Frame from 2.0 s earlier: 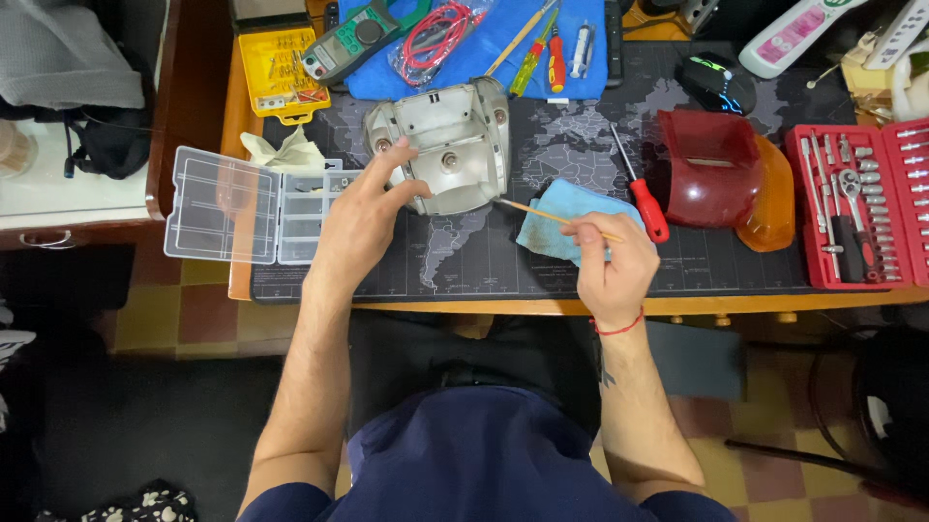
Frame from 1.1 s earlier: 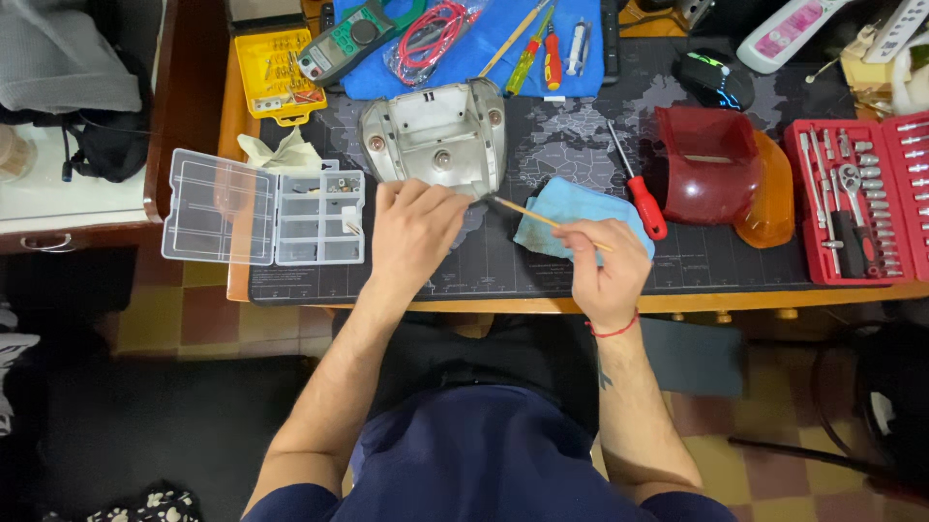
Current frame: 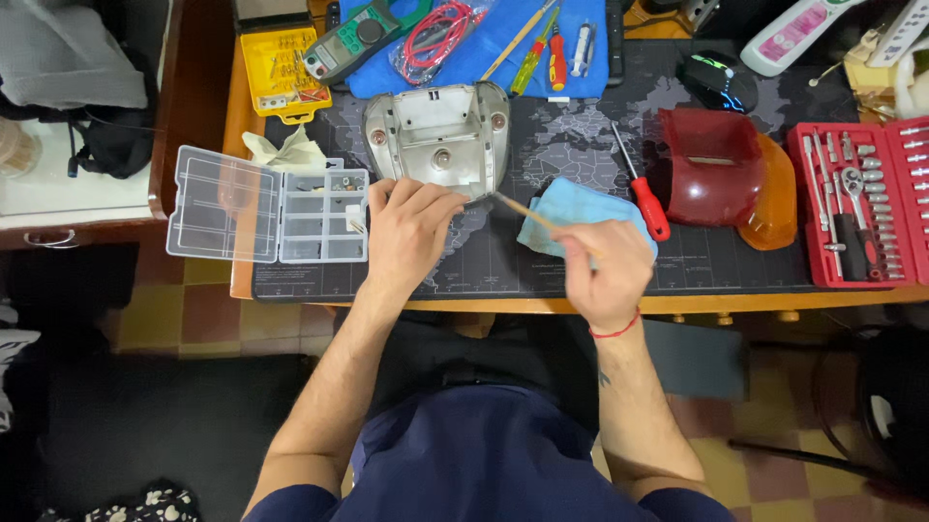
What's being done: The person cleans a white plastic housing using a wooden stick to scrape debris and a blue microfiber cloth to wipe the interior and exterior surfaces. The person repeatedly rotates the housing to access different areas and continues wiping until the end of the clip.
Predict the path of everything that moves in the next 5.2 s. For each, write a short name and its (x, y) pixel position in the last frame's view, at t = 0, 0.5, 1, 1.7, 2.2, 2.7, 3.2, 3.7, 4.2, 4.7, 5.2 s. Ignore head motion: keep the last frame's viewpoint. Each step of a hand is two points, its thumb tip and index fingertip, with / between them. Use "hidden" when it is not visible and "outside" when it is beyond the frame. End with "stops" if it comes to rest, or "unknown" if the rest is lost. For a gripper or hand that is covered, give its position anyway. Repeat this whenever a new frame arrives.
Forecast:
thin wooden stick brush: (547, 223) (523, 229) (529, 222) (548, 220) (545, 218) (569, 205) (559, 194) (564, 182) (573, 172) (569, 166) (565, 163)
left hand: (462, 198)/(462, 200) (465, 197)/(466, 198) (461, 199)/(465, 197) (460, 200)/(465, 200) (453, 192)/(457, 197) (442, 197)/(447, 203) (435, 197)/(437, 208) (433, 205)/(430, 215) stops
right hand: (568, 231)/(554, 236) (535, 246)/(529, 245) (531, 225)/(530, 226) (563, 220)/(552, 227) (570, 223)/(556, 227) (607, 205)/(586, 213) (603, 181)/(584, 194) (603, 174)/(584, 186) (606, 162)/(588, 171) (601, 158)/(585, 164) (579, 155)/(567, 162)

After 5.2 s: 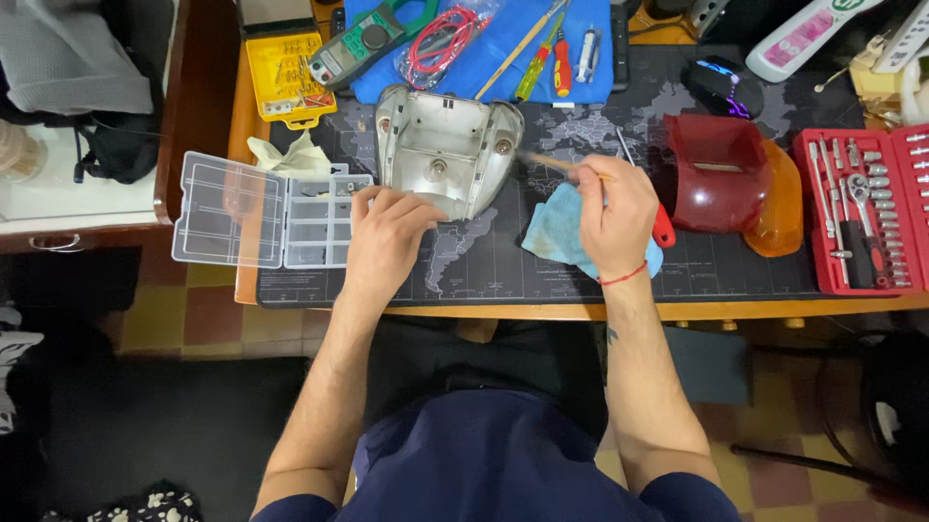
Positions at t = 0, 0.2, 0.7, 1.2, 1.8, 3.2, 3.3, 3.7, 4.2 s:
white plastic lamp housing: (446, 151) (445, 149) (452, 153) (461, 156) (466, 161) stops
thin wooden stick brush: (570, 170) (557, 151) (576, 201) (546, 247) (522, 271) (580, 254) (572, 255) (588, 248) (578, 248)
left hand: (438, 217)/(439, 221) (441, 216)/(442, 217) (457, 221)/(455, 223) (426, 202)/(445, 202) (426, 206)/(450, 209) (456, 207)/(464, 206) stops
right hand: (584, 162)/(572, 169) (567, 160)/(561, 163) (606, 193)/(588, 208) (565, 269)/(553, 267) (526, 301)/(521, 296) (604, 273)/(582, 269) (607, 271)/(584, 267) (624, 263)/(595, 260) (626, 258)/(594, 258)

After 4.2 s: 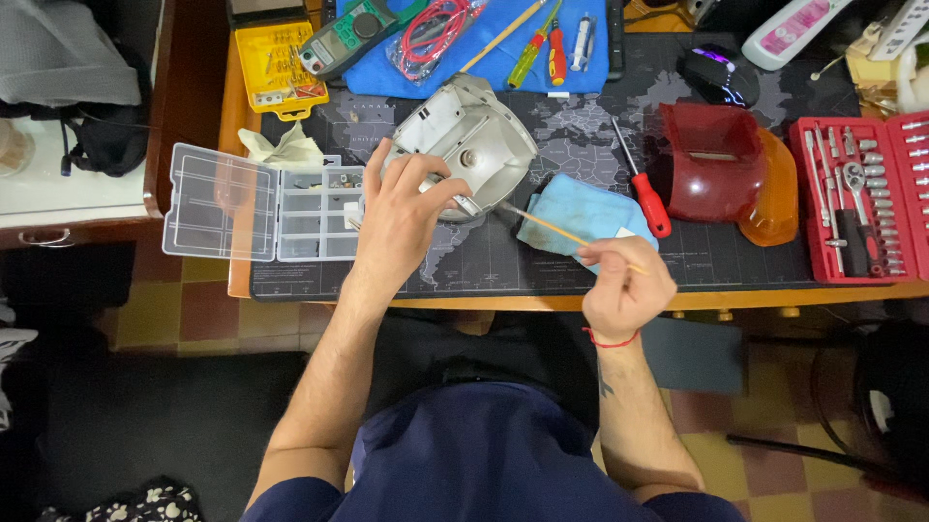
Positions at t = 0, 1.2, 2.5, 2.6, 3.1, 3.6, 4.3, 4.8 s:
white plastic lamp housing: (463, 148) (462, 148) (457, 152) (455, 152) (450, 154) (445, 158) stops
thin wooden stick brush: (573, 238) (538, 252) (547, 245) (543, 247) (541, 249) (535, 245) (527, 247) (541, 240)
left hand: (454, 198)/(461, 197) (457, 199)/(463, 198) (487, 198)/(487, 192) (489, 196)/(488, 188) (467, 199)/(467, 182) (472, 197)/(474, 185) stops
right hand: (621, 247)/(590, 248) (546, 257)/(538, 263) (567, 264)/(552, 262) (564, 262)/(549, 261) (564, 256)/(547, 259) (549, 254)/(536, 260) (548, 251)/(533, 256) (564, 244)/(544, 251)

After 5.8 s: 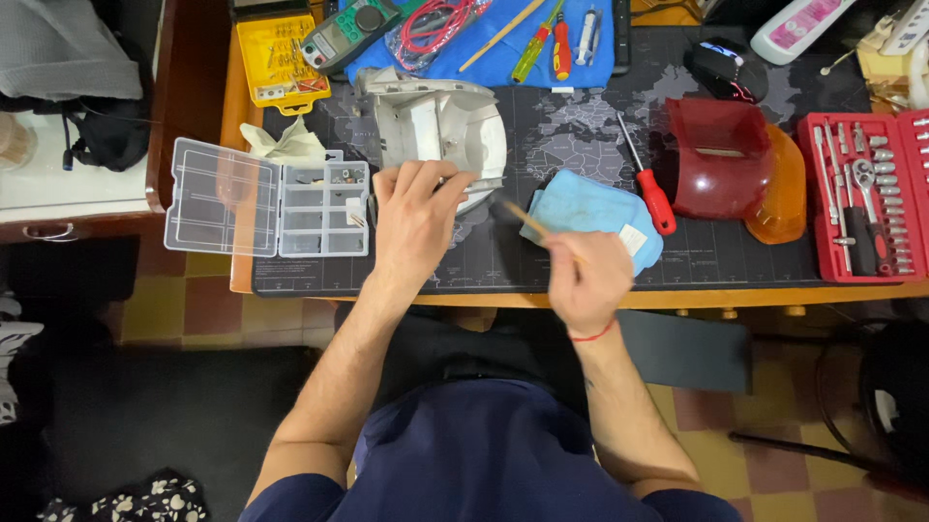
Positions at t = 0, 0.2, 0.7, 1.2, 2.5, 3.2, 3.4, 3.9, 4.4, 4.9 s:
white plastic lamp housing: (436, 145) (429, 144) (430, 142) (433, 136) (431, 139) (429, 141) (429, 143) (462, 163) (473, 178) (475, 174)
thin wooden stick brush: (544, 231) (594, 206) (593, 144) (569, 125) (568, 150) stops
light blue microfiber cloth: (591, 215) (591, 215) (591, 215) (591, 215) (537, 232) (543, 250) (557, 214) (566, 224) (558, 212) (534, 223)
left hand: (463, 189)/(470, 182) (451, 185)/(459, 176) (447, 185)/(453, 179) (449, 180)/(455, 171) (425, 190)/(434, 171) (413, 183)/(424, 158) (419, 190)/(431, 160) (450, 207)/(475, 190) (479, 230)/(472, 191) (476, 252)/(471, 204)
right hand: (557, 239)/(544, 247) (623, 215)/(597, 223) (630, 170)/(624, 152) (586, 168)/(583, 155) (530, 269)/(509, 258) (530, 274)/(508, 266) (534, 232)/(522, 213) (570, 239)/(558, 217) (552, 224)/(557, 202) (515, 232)/(507, 224)

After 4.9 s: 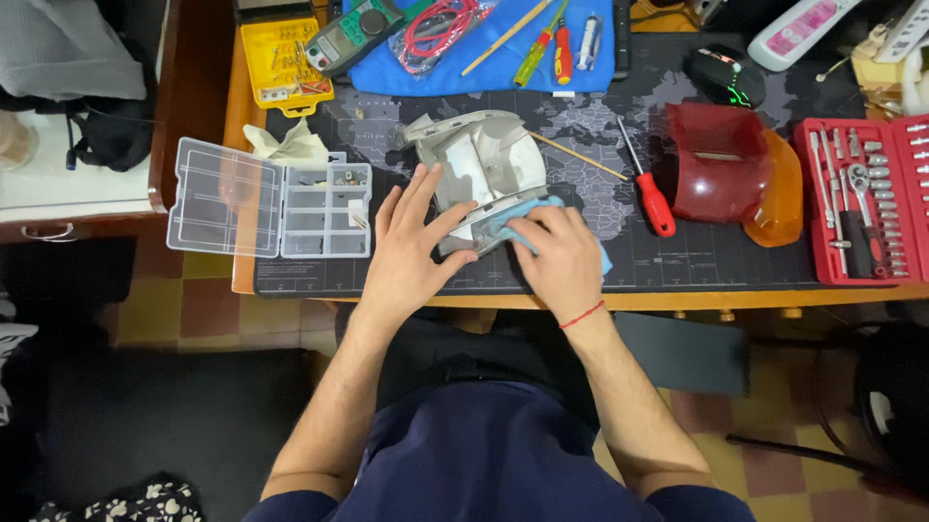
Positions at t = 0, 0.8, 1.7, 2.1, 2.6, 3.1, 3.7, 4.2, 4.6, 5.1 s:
white plastic lamp housing: (479, 177) (479, 168) (488, 167) (489, 165) (488, 166) (494, 162) (492, 169) (490, 171) stops
light blue microfiber cloth: (540, 225) (545, 189) (538, 247) (544, 252) (556, 237) (547, 266) (560, 226) (586, 191) (571, 209) (572, 234)
left hand: (479, 254)/(475, 206) (496, 258)/(454, 169) (487, 270)/(473, 203) (490, 275)/(473, 210) (494, 270)/(473, 209) (482, 267)/(473, 210) (480, 264)/(475, 209) (496, 265)/(472, 205) (486, 250)/(465, 211) (449, 222)/(412, 163)
right hand: (517, 235)/(510, 226) (532, 208)/(511, 196) (515, 260)/(496, 251) (516, 262)/(493, 253) (531, 254)/(519, 243) (497, 262)/(497, 254) (532, 240)/(525, 233) (569, 191)/(567, 177) (544, 191)/(541, 177) (553, 216)/(548, 204)

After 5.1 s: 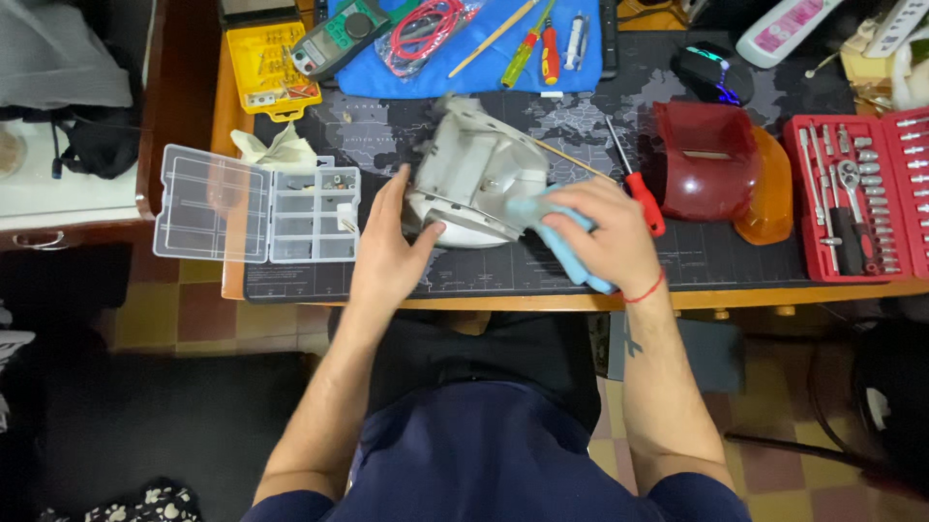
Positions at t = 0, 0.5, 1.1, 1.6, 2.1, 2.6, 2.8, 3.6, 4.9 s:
white plastic lamp housing: (473, 177) (491, 196) (492, 205) stops
light blue microfiber cloth: (560, 235) (574, 212) (580, 220) (569, 182) (575, 183) (584, 186) (579, 193) (583, 152) (586, 158)
left hand: (439, 225)/(401, 166) (430, 204)/(437, 146) (427, 202)/(439, 121) (484, 238)/(442, 171) (472, 230)/(446, 171) (467, 222)/(437, 156) (463, 220)/(437, 155) (463, 221)/(446, 157) (467, 219)/(460, 172)
right hand: (542, 217)/(537, 206) (570, 183)/(569, 172) (580, 193)/(583, 182) (468, 197)/(473, 201) (473, 202)/(476, 209) (478, 204)/(483, 206) (509, 187)/(502, 193) (487, 166)/(496, 175) (490, 157)/(490, 158)

